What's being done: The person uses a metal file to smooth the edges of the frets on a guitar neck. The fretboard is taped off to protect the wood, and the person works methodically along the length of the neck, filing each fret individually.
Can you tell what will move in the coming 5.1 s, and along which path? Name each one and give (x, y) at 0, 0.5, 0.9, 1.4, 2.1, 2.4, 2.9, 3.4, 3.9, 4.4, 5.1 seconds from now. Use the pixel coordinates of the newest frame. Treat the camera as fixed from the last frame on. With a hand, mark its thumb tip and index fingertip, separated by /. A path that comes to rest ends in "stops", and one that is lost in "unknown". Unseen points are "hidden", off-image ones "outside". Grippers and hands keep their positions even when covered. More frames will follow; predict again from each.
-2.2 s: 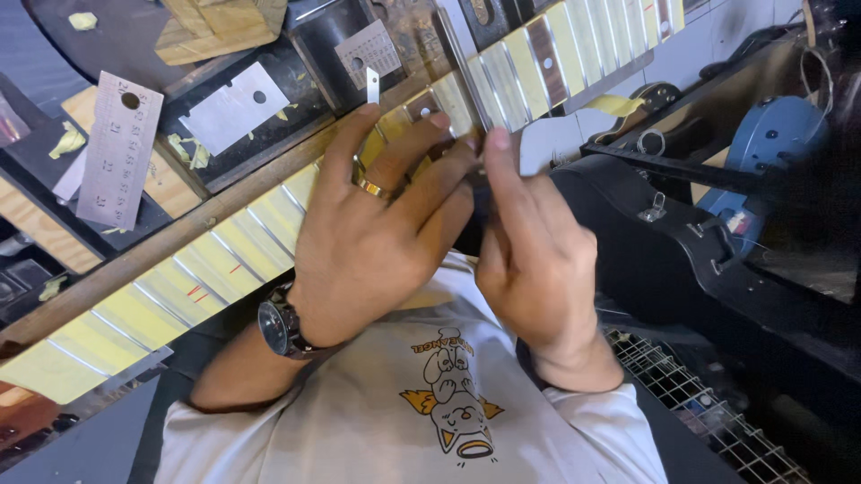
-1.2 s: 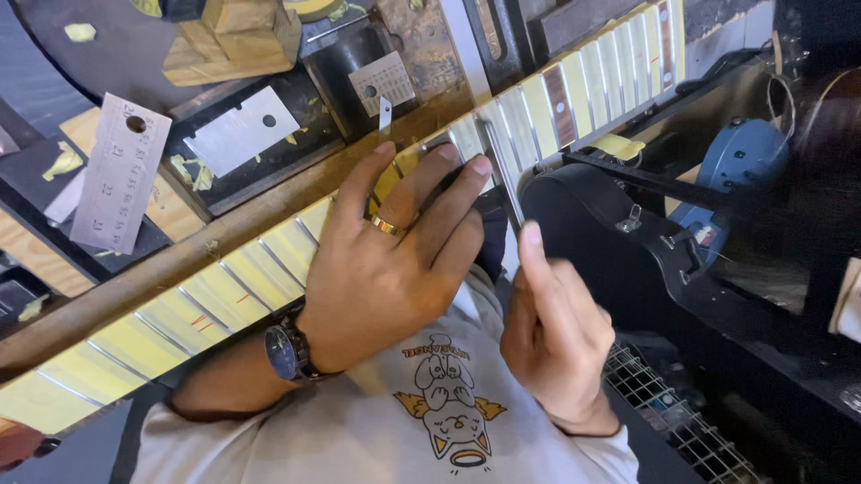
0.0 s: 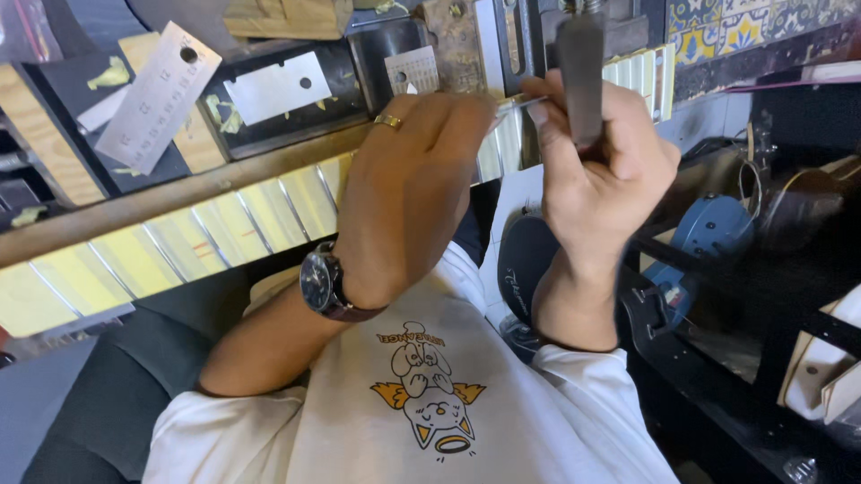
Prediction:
metal file with red handle: (583, 83) (531, 94) (526, 112) (521, 121) (520, 131) (522, 136) (532, 139) (530, 139) (529, 147) (530, 160) (529, 171)
small steel ruler piece (fret rocker): (515, 104) (513, 112) (512, 115) (512, 117) (515, 110) (517, 112) hidden hidden hidden hidden (523, 142)
left hand: (451, 133)/(480, 113) (442, 139)/(472, 146) (439, 141)/(483, 136) (444, 140)/(490, 134) (450, 142)/(485, 141) (465, 142)/(492, 140) (474, 141)/(494, 146) (482, 144)/(495, 147) (488, 147)/(497, 151) (499, 149)/(500, 157) (501, 159)/(489, 181)
right hand: (537, 99)/(554, 83) (563, 113)/(540, 99) (551, 107)/(543, 99) (550, 112)/(546, 98) (553, 115)/(549, 99) (551, 118)/(549, 106) (548, 120)/(550, 109) (555, 128)/(546, 116) (548, 130)/(549, 121) (557, 140)/(547, 129) (571, 164)/(551, 138)

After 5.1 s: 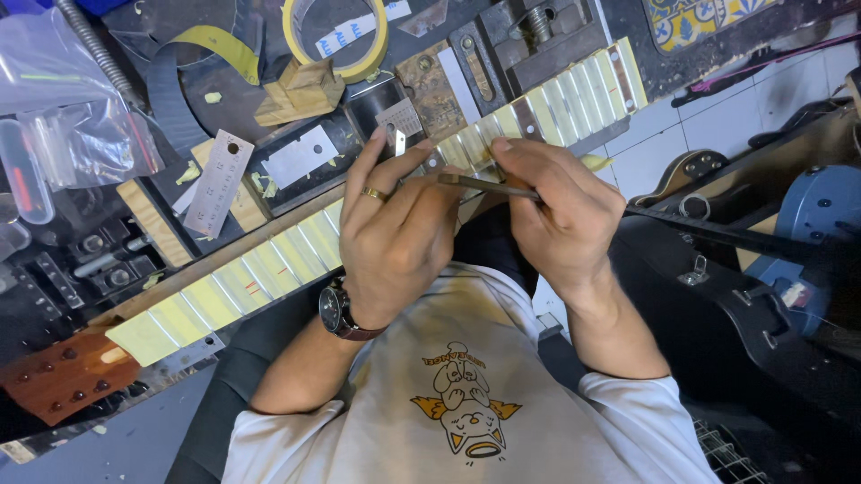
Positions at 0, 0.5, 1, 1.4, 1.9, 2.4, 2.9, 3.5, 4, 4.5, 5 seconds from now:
metal file with red handle: (492, 187) (531, 163) (496, 196) (475, 152) (489, 188) (491, 183) (473, 140) (501, 210) (632, 162) (505, 118) (488, 166)
small steel ruler piece (fret rocker): (474, 164) (481, 201) (468, 216) (458, 217) (462, 219) (464, 215) (468, 215) (471, 222) (452, 217) (465, 138) (465, 143)
left hand: (448, 182)/(449, 202) (437, 196)/(453, 209) (452, 215)/(438, 229) (441, 208)/(435, 227) (445, 207)/(438, 225) (446, 203)/(441, 225) (441, 204)/(440, 226) (441, 211)/(444, 226) (431, 201)/(439, 214) (439, 156)/(442, 163) (428, 157)/(449, 159)
right hand: (533, 173)/(501, 155) (539, 224)/(540, 174) (524, 267)/(525, 228) (520, 246)/(498, 198) (528, 274)/(510, 236) (527, 266)/(512, 227) (511, 235)/(493, 181) (527, 281)/(523, 249) (589, 223)/(605, 173) (494, 131)/(490, 127) (492, 134)/(488, 131)

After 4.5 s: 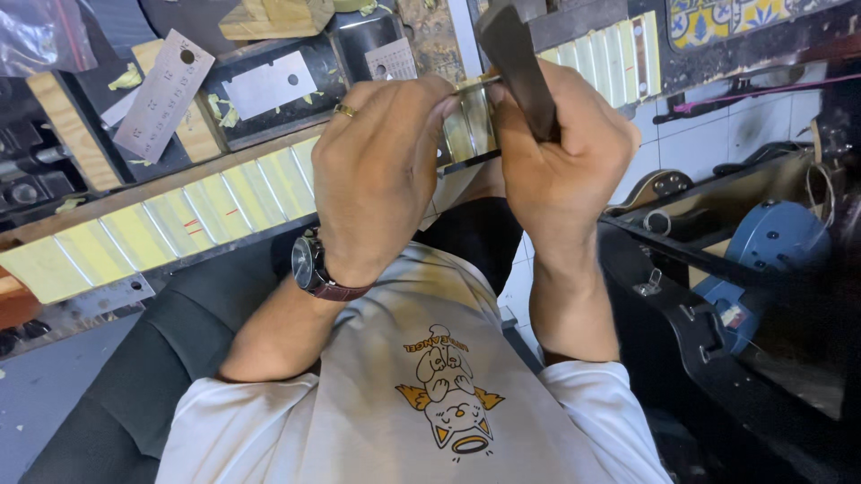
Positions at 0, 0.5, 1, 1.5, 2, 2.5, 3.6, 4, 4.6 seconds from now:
metal file with red handle: (519, 71) (490, 126) (490, 125) (532, 120) (515, 81) (479, 102) (479, 105) (469, 63) (469, 62)
left hand: (441, 98)/(442, 109) (426, 99)/(451, 107) (428, 102)/(444, 97) (439, 92)/(452, 85) (445, 96)/(443, 85) (427, 98)/(442, 114) (410, 98)/(440, 120) (405, 93)/(444, 92) (400, 97)/(439, 99)
right hand: (505, 85)/(501, 79) (501, 90)/(499, 83) (501, 88)/(499, 74) (506, 107)/(509, 69) (492, 88)/(508, 80) (520, 93)/(493, 86) (506, 88)/(496, 84) (512, 71)/(492, 61) (508, 65)/(491, 62)

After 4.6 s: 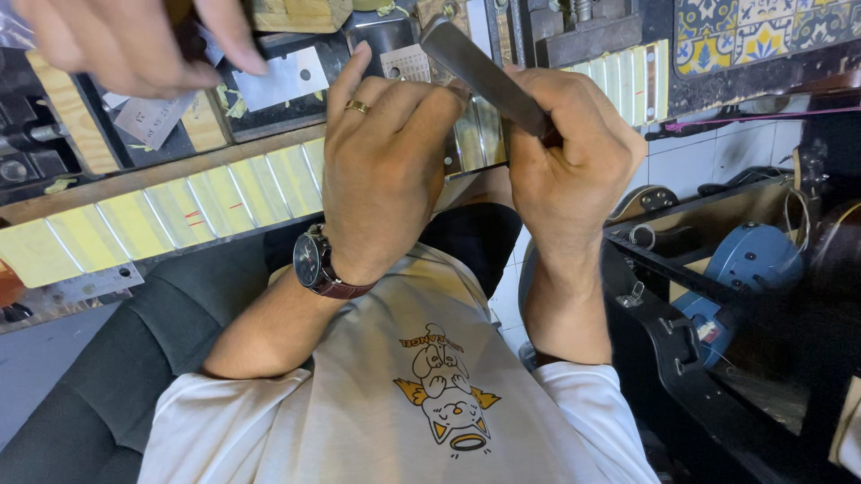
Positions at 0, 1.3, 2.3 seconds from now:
metal file with red handle: (488, 78) (493, 113) (501, 128)
left hand: (415, 106)/(454, 111) (436, 120)/(461, 130) (436, 124)/(460, 141)
right hand: (525, 84)/(510, 80) (523, 111)/(513, 107) (526, 125)/(515, 120)

